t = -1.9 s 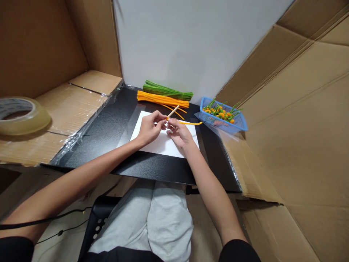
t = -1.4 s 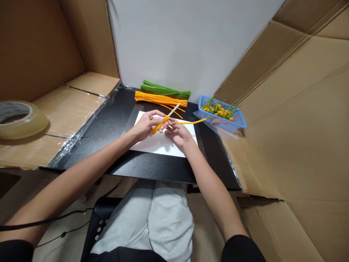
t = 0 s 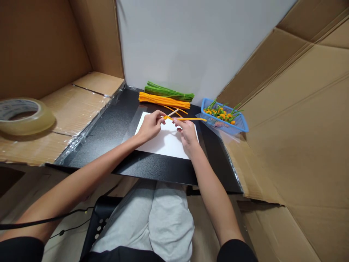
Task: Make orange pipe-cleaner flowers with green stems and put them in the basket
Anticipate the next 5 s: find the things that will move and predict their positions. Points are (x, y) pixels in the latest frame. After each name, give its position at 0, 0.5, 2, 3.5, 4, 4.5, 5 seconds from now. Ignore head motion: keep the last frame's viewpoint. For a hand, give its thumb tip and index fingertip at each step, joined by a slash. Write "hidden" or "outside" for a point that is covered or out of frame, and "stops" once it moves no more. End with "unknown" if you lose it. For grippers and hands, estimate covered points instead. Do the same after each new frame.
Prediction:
wooden stick: (169, 116) (173, 127) (168, 116) (165, 123) (165, 122) (166, 119) (172, 121)
orange pipe cleaner: (170, 119) (171, 126) (170, 119) (168, 123) (168, 122) (167, 121) (170, 122)
left hand: (164, 120)/(167, 117) (173, 128)/(170, 128) (168, 119)/(167, 118) (163, 123)/(164, 120) (164, 124)/(167, 122) (163, 122)/(163, 120) (171, 124)/(170, 122)
right hand: (173, 119)/(173, 120) (173, 128)/(173, 125) (169, 120)/(169, 120) (166, 122)/(166, 124) (169, 120)/(169, 123) (168, 121)/(168, 122) (171, 125)/(171, 123)

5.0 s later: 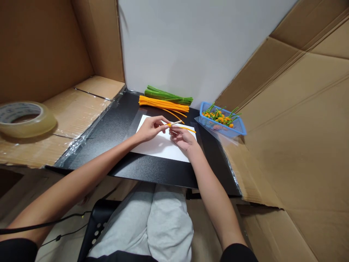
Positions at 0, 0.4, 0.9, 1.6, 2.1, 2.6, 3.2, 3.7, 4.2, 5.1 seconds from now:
wooden stick: (171, 124) (168, 138) (164, 127) (169, 121) (170, 137) (165, 128) (165, 117) (170, 136) (165, 127) (167, 137)
orange pipe cleaner: (170, 125) (168, 136) (166, 127) (168, 121) (169, 136) (166, 128) (165, 117) (170, 135) (166, 127) (167, 137)
left hand: (170, 127)/(169, 125) (163, 138)/(162, 138) (161, 128)/(162, 128) (168, 123)/(163, 125) (168, 137)/(162, 137) (161, 129)/(160, 129) (163, 119)/(160, 121) (167, 137)/(162, 137) (163, 129)/(161, 129) (163, 136)/(159, 137)
right hand: (171, 128)/(170, 126) (167, 136)/(168, 135) (167, 127)/(168, 128) (170, 124)/(172, 123) (168, 133)/(169, 132) (168, 127)/(170, 126) (174, 120)/(175, 122) (170, 132)/(172, 131) (170, 125)/(170, 126) (168, 135)/(169, 133)

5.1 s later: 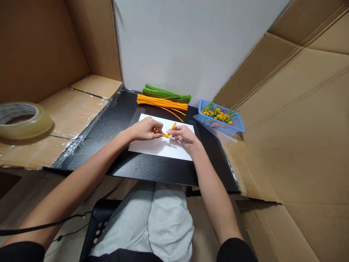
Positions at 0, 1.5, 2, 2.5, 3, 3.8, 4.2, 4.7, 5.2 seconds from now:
wooden stick: (167, 136) (164, 129) (165, 121) (168, 122) (167, 128) (164, 127) (164, 132) (164, 125) (165, 122)
orange pipe cleaner: (166, 135) (165, 129) (166, 121) (169, 121) (169, 128) (165, 127) (165, 133) (164, 125) (167, 121)
left hand: (163, 135)/(158, 136) (160, 129)/(158, 130) (166, 123)/(162, 125) (167, 123)/(161, 127) (166, 129)/(161, 132) (160, 127)/(159, 129) (160, 132)/(158, 135) (161, 126)/(158, 129) (166, 122)/(161, 126)
right hand: (168, 134)/(169, 132) (167, 126)/(169, 128) (173, 119)/(174, 122) (173, 120)/(175, 121) (178, 119)/(178, 121) (172, 127)/(171, 127) (169, 128)/(168, 130) (173, 121)/(171, 123) (174, 119)/(173, 120)

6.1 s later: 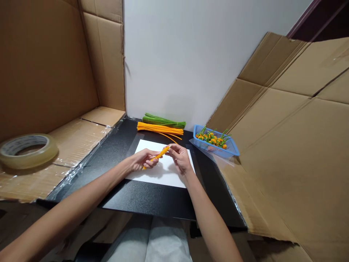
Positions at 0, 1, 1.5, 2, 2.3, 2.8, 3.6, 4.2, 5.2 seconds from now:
wooden stick: (160, 154) (164, 151) (162, 151) (160, 148) (159, 147) (162, 147) (168, 147) (162, 151) (174, 144)
orange pipe cleaner: (159, 156) (164, 151) (161, 152) (157, 151) (157, 150) (160, 148) (161, 149) hidden hidden
left hand: (161, 153)/(158, 157) (162, 157)/(157, 159) (161, 155)/(157, 157) (159, 153)/(157, 153) (159, 151)/(157, 154) (160, 151)/(158, 154) (162, 151)/(158, 152) (161, 155)/(161, 153) (159, 147)/(157, 148)
right hand: (168, 148)/(167, 147) (176, 144)/(176, 144) (166, 148)/(165, 148) (160, 148)/(158, 149) (160, 147)/(158, 149) (162, 147)/(160, 148) (165, 147)/(165, 147) (162, 149)/(163, 153) (181, 138)/(181, 143)

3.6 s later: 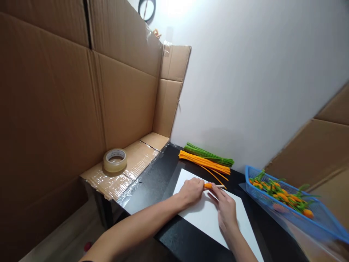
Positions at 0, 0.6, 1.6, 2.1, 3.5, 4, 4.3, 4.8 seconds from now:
wooden stick: (214, 186) (208, 188) (224, 185) hidden outside stops
orange pipe cleaner: (207, 186) hidden hidden (200, 182) (197, 181) stops
green pipe cleaner: hidden hidden hidden hidden hidden (209, 147) (197, 144) (209, 159)
left hand: (205, 188)/(200, 186) (204, 191)/(204, 190) (203, 182)/(200, 181) (202, 184)/(198, 182) (210, 152)/(212, 153) (206, 144)/(206, 147) (195, 145)/(194, 147) (216, 162)/(208, 160)
right hand: (212, 184)/(210, 184) (209, 185)/(208, 191) (233, 180)/(231, 185) unknown

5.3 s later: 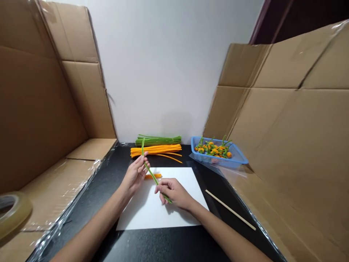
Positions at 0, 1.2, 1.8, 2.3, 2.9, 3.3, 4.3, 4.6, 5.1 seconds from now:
orange pipe cleaner: (152, 177) (152, 177) (156, 176) (159, 175) (160, 176) stops
green pipe cleaner: (151, 172) (165, 156) (183, 166) (192, 173) (190, 173) (191, 173) (195, 173) (198, 174) (200, 169)
left hand: (145, 158)/(146, 153) (113, 154)/(115, 154) (163, 176)/(162, 174) (166, 177)/(164, 174) (167, 178)/(159, 175) (167, 178)/(160, 173) (167, 177)/(164, 175) (167, 178)/(165, 177) (169, 180)/(165, 175)
right hand: (155, 187)/(156, 195) (170, 173)/(170, 174) (167, 174)/(170, 172) (168, 173)/(171, 173) (168, 173)/(171, 174) (169, 172)/(172, 173) (169, 172)/(170, 173) (166, 175)/(168, 177) (170, 170)/(173, 173)

